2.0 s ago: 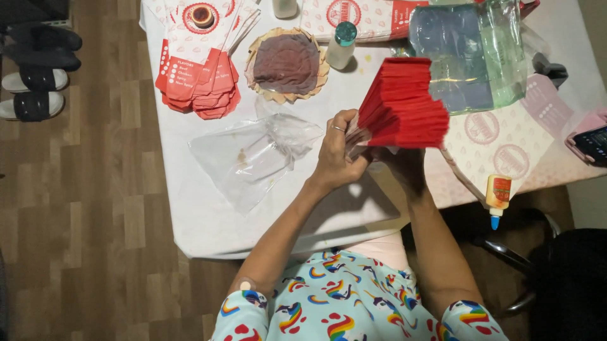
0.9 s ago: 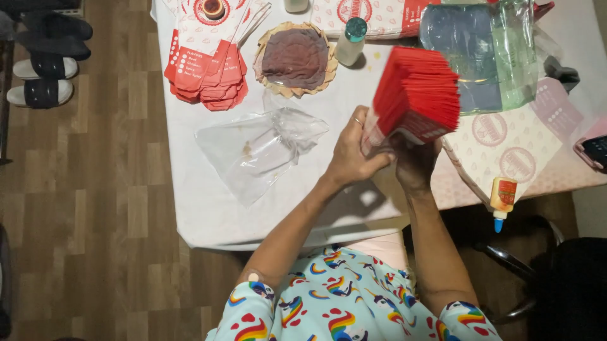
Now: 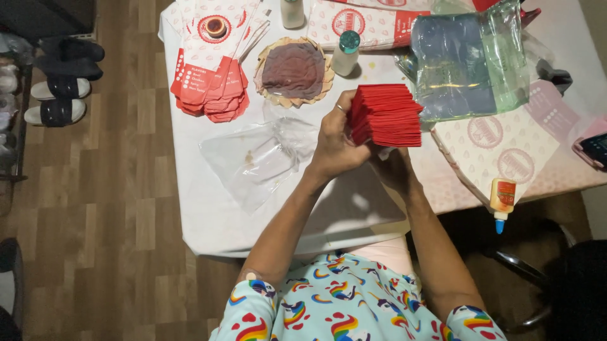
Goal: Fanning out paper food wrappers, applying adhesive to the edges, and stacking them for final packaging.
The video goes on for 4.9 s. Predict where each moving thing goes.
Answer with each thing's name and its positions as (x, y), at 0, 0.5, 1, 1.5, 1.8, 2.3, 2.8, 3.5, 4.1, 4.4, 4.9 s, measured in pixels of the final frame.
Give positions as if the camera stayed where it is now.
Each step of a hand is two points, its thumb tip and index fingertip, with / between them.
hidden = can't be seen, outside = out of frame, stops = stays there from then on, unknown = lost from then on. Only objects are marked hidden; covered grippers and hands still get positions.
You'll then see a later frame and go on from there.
stack of folded red-and-white wrappers: (384, 118) (391, 121) (358, 165) (355, 154) (344, 157) (373, 181) (377, 187) (387, 187) (387, 189) (389, 195) (384, 196)
left hand: (384, 136)/(371, 102) (387, 138)/(378, 115) (356, 130)/(332, 94) (297, 102)/(275, 100) (292, 115)/(271, 113) (311, 197)/(314, 174) (314, 208)/(316, 180) (312, 208)/(314, 185) (317, 211)/(312, 189) (313, 214)/(308, 190) (304, 196)/(297, 167)
right hand: (367, 133)/(368, 126) (366, 144)/(386, 113) (363, 176)/(365, 167) (401, 172)/(392, 143) (376, 170)/(381, 150) (407, 193)/(417, 149) (402, 197)/(412, 163) (413, 189)/(423, 174) (421, 188)/(427, 169) (436, 196)/(444, 168) (434, 201)/(435, 185)

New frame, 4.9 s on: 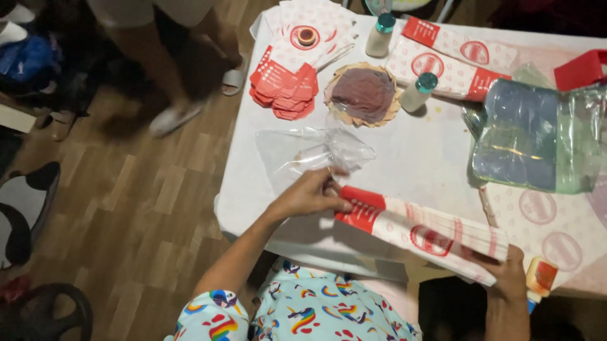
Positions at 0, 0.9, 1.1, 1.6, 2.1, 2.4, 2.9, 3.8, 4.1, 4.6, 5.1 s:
stack of folded red-and-white wrappers: (419, 232) (424, 180) (405, 202) (412, 207) (416, 187) (413, 177) (409, 172) (385, 189) (373, 193) (382, 199) (377, 200)
clear plastic bag: (311, 156) (338, 189) (323, 194) (341, 173) (373, 151) (408, 169) (397, 170) (381, 193) (371, 196) (381, 203) (376, 204)
left hand: (347, 206)/(347, 177) (351, 171)/(371, 151) (334, 176)/(359, 153) (385, 209)/(407, 188) (384, 186)/(388, 177) (397, 221)/(398, 218) (442, 227)/(435, 194) (411, 186)/(390, 159) (403, 213)/(397, 179) (418, 200)/(413, 175) (446, 190)/(435, 168)
right hand: (465, 255)/(471, 240) (451, 211)/(459, 201) (438, 222)/(445, 209) (440, 225)/(448, 212) (444, 217)/(453, 210) (442, 218)/(442, 216) (437, 215)/(443, 210) (414, 210)/(423, 200) (412, 215)/(417, 203) (450, 219)/(447, 166) (421, 214)/(426, 211)

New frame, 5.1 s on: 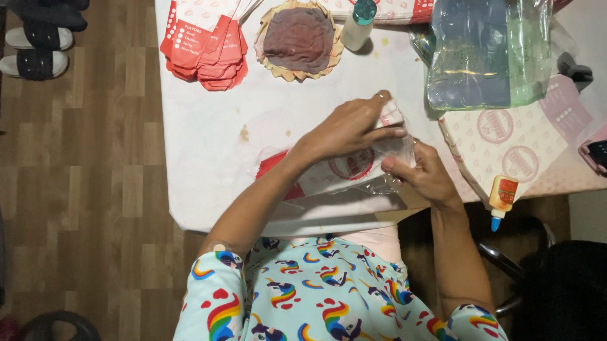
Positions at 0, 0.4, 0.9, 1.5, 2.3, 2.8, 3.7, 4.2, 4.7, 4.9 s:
stack of folded red-and-white wrappers: (337, 161) (338, 167) (355, 154) (357, 149) (595, 26) outside outside outside hidden hidden
clear plastic bag: (337, 165) (338, 171) (355, 157) (357, 154) (579, 51) outside outside outside hidden hidden
packed bundle of red-and-white wrappers: (387, 9) (387, 9) (387, 9) (387, 9) (387, 9) (387, 9) hidden hidden outside outside
left hand: (403, 136)/(389, 113) (412, 135)/(401, 119) (343, 114)/(330, 97) (324, 149)/(319, 124) outside outside unknown
right hand: (385, 163)/(390, 159) (387, 170)/(387, 151) (405, 150)/(407, 141) (402, 146)/(405, 138) outside/(577, 99) outside outside outside outside outside

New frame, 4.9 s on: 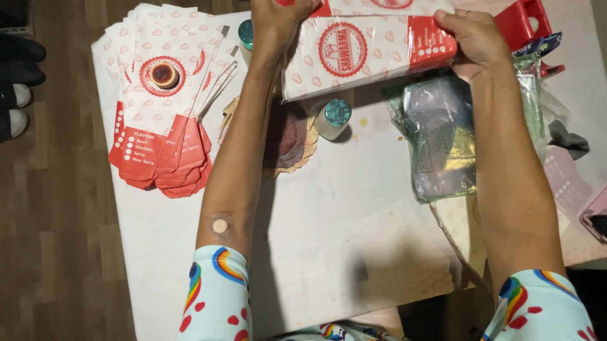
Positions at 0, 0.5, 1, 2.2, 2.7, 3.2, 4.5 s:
packed bundle of red-and-white wrappers: (368, 50) (365, 60) (363, 62) (359, 78) stops
packed bundle of red-and-white wrappers: (365, 7) (366, 16) (367, 17) (344, 35) hidden hidden hidden
stack of unfolded pink-and-white wrappers: (465, 223) (465, 223) (465, 223) (465, 223) (499, 207) (492, 202) (499, 210)
glue bottle with blue tip: (500, 290) (500, 290) (500, 290) (500, 290) (500, 290) (501, 284) (515, 297)
left hand: outside (304, 13)/(298, 13) (330, 8)/outside (441, 208)/(417, 204) (462, 208)/(437, 196) (472, 224)/(440, 197) (477, 227)/(448, 201)
right hand: (435, 14)/(437, 22) (418, 27)/(427, 37) (418, 31)/(430, 38) (555, 287)/(543, 280) (519, 275)/(511, 275) (516, 274)/(506, 274) (528, 280)/(519, 283)

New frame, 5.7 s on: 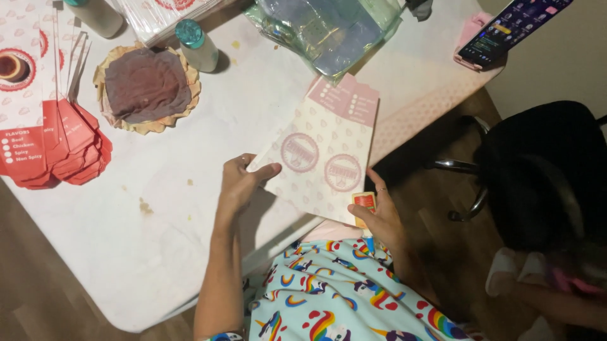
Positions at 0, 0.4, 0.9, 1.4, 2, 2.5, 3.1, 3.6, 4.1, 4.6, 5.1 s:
stack of unfolded pink-and-white wrappers: (325, 147) (234, 182) (209, 186) (211, 186) (203, 184) (210, 177) (211, 179) (211, 180) (214, 182) (216, 179) (235, 175)
glue bottle with blue tip: (365, 213) (403, 148) (383, 106) (388, 119) stops
left hand: (278, 169)/(268, 167) (177, 190)/(158, 194) (149, 201)/(124, 204) (176, 212)/(153, 225) (178, 216)/(155, 230) (182, 214)/(151, 225) (184, 209)/(165, 214) (182, 211)/(158, 217) (183, 213)/(154, 219) (181, 220)/(145, 223) (178, 230)/(147, 234)
right hand: (348, 211)/(368, 173) (390, 137)/(400, 128) (360, 113)/(366, 93) (251, 148)/(273, 140) (231, 144)/(252, 130) (250, 131)/(264, 122) (241, 147)/(261, 118) (238, 139)/(263, 120) (237, 131)/(259, 116) (239, 158)/(244, 123) (278, 164)/(286, 128)

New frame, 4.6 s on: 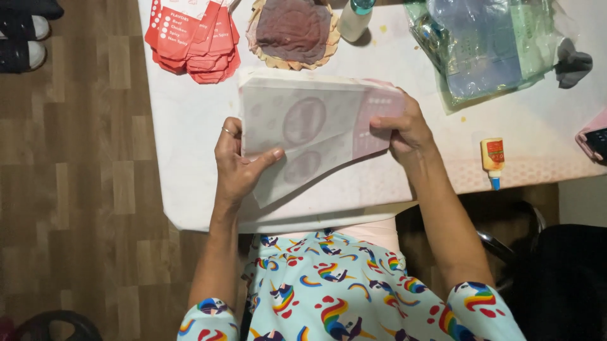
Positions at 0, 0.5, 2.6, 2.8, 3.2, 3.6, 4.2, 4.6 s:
stack of unfolded pink-and-white wrappers: (316, 133) (332, 137) outside outside outside outside stops
right hand: (357, 122)/(374, 95) (379, 146)/(404, 118) outside outside outside outside outside (264, 2)/outside

